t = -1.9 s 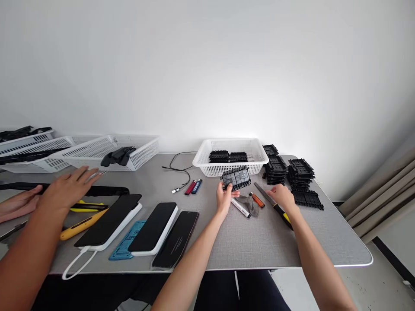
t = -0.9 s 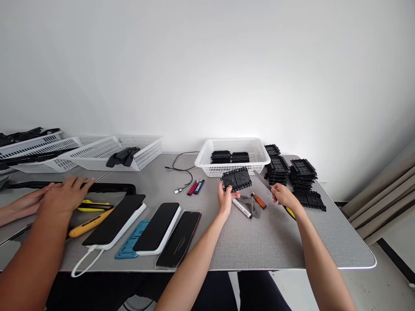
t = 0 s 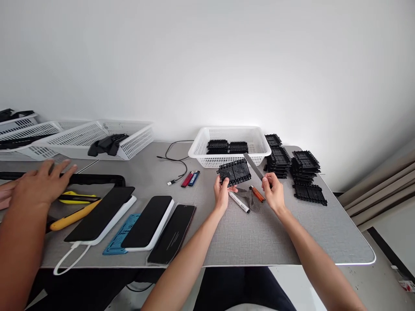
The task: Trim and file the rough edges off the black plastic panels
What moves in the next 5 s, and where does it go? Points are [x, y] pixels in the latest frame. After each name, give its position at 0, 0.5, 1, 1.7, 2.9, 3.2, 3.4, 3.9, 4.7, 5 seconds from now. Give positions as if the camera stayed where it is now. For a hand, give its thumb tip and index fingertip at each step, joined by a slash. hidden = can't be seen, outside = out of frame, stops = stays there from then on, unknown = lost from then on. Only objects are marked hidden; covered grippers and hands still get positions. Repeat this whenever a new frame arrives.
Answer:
black plastic panel: [234, 172] [237, 174] [238, 174] [234, 164] [250, 142] [246, 138] stops
flat file with black and yellow handle: [263, 179] [264, 177] [256, 171] [260, 165] [276, 137] [275, 136] [256, 145] [262, 144] [265, 143] [275, 138]
left hand: [228, 177]/[227, 177] [228, 176]/[228, 181] [229, 176]/[228, 182] [223, 165]/[226, 170] [240, 140]/[236, 137] [236, 136]/[232, 134] [239, 136]/[232, 134] [239, 135]/[232, 135] [238, 136]/[229, 135] [238, 134]/[227, 133]
right hand: [264, 179]/[263, 182] [264, 177]/[265, 180] [257, 172]/[258, 175] [260, 164]/[260, 170] [269, 134]/[272, 145] [273, 135]/[277, 148] [255, 143]/[263, 156] [258, 142]/[269, 154] [265, 140]/[277, 151] [271, 137]/[284, 149]

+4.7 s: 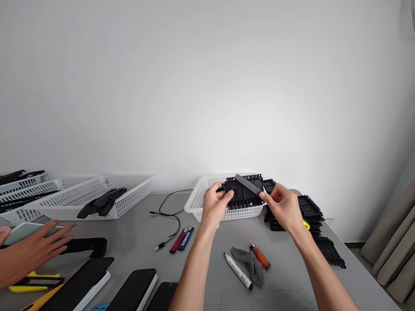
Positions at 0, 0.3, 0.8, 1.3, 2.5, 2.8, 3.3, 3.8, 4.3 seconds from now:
black plastic panel: [243, 191] [243, 191] [242, 190] [240, 190] [243, 192] [241, 191] [247, 196] [249, 194] [247, 199]
flat file with black and yellow handle: [263, 195] [271, 189] [267, 191] [274, 188] [267, 192] [275, 188] [278, 188] stops
right hand: [263, 192]/[277, 202] [268, 188]/[282, 199] [268, 188]/[282, 199] [271, 187]/[284, 196] [264, 190]/[278, 200] [270, 186]/[284, 197] [267, 186]/[276, 190] [267, 186]/[270, 192] [266, 187]/[268, 196]

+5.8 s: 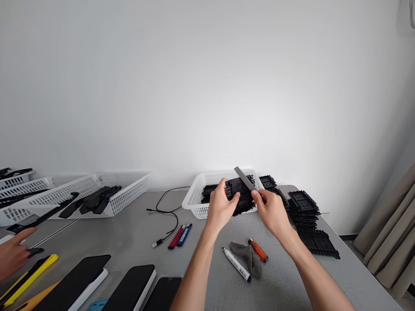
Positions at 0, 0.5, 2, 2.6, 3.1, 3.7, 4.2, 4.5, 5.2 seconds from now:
flat file with black and yellow handle: [255, 192] [256, 191] [266, 184] [268, 189] [274, 189] [254, 202] [259, 194] [257, 195] [268, 188]
left hand: [239, 193]/[234, 188] [238, 193]/[233, 189] [237, 192]/[234, 179] [237, 190]/[228, 185] [237, 186]/[227, 180] [239, 190]/[232, 189] [241, 191]/[237, 185] [241, 190]/[237, 184] [240, 189]/[234, 182]
right hand: [252, 192]/[257, 207] [256, 191]/[260, 204] [264, 183]/[264, 194] [260, 188]/[263, 196] [261, 187]/[262, 189] [253, 191]/[259, 177] [257, 186]/[268, 181] [257, 186]/[268, 181] [267, 181]/[274, 180]

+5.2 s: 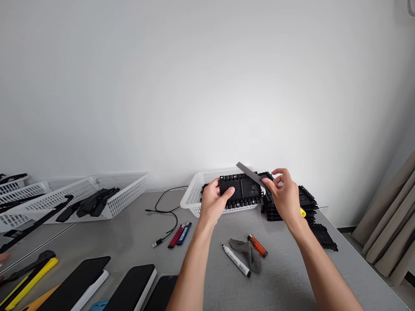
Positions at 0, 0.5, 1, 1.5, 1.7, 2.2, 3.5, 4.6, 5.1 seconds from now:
flat file with black and yellow handle: [265, 185] [266, 184] [262, 188] [257, 191] [257, 191] [271, 180] [266, 188] [250, 190] [251, 191]
left hand: [237, 186]/[232, 180] [236, 186]/[231, 179] [238, 187]/[233, 180] [238, 188]/[235, 182] [238, 189]/[235, 182] [237, 187]/[232, 181] [232, 187]/[221, 181] [240, 196]/[234, 183] [237, 194]/[228, 179]
right hand: [265, 178]/[271, 176] [267, 176]/[273, 177] [259, 181]/[269, 175] [255, 183]/[265, 176] [256, 183]/[266, 178] [269, 175]/[275, 176] [255, 188]/[254, 184] [249, 188]/[251, 201] [248, 188]/[248, 203]

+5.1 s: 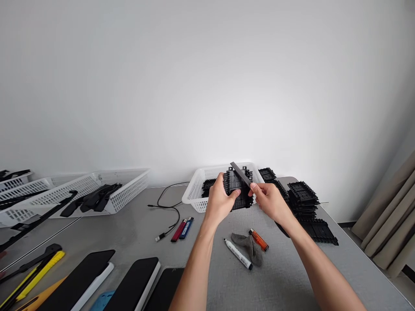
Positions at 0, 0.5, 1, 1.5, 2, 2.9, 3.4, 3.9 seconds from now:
black plastic panel: [238, 188] [236, 187] [235, 185] [246, 203] [249, 176] [243, 173] [244, 174] [240, 173]
flat file with black and yellow handle: [253, 187] [257, 182] [260, 182] [262, 191] [275, 185] [259, 187] stops
left hand: [239, 190]/[229, 175] [237, 189]/[229, 176] [235, 186]/[230, 178] [244, 191]/[239, 195] [230, 174]/[239, 176] [237, 182]/[234, 167] stops
right hand: [250, 184]/[250, 199] [256, 181]/[258, 196] [259, 179]/[259, 193] [253, 185]/[248, 187] [263, 175]/[270, 179] [255, 186]/[264, 196] [253, 187]/[261, 198] [253, 187]/[259, 197]

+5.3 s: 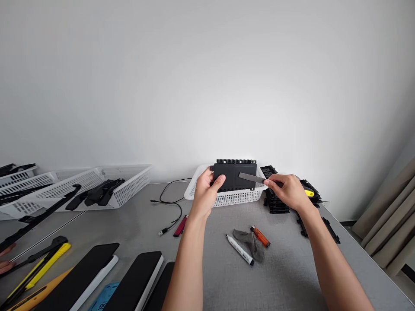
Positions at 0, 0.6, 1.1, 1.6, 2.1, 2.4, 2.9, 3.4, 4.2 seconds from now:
black plastic panel: [234, 175] [230, 174] [246, 174] [244, 178] [229, 178] [228, 182] [234, 186] [229, 182] [227, 182]
flat file with black and yellow handle: [268, 182] [276, 178] [259, 183] [272, 179] [261, 185] [260, 187] [256, 191] [261, 187] [257, 188]
left hand: [228, 173]/[226, 166] [225, 173]/[222, 166] [251, 186]/[252, 172] [242, 179]/[237, 164] [234, 178]/[216, 171] [229, 182]/[215, 176] [231, 186]/[220, 179] [227, 185]/[215, 177] [226, 185]/[215, 177]
right hand: [265, 181]/[269, 188] [270, 177]/[274, 185] [245, 184]/[245, 177] [257, 176]/[260, 178] [250, 188]/[251, 190] [258, 183]/[255, 186] [253, 187]/[266, 199] [256, 183]/[269, 195] [254, 185]/[268, 196]

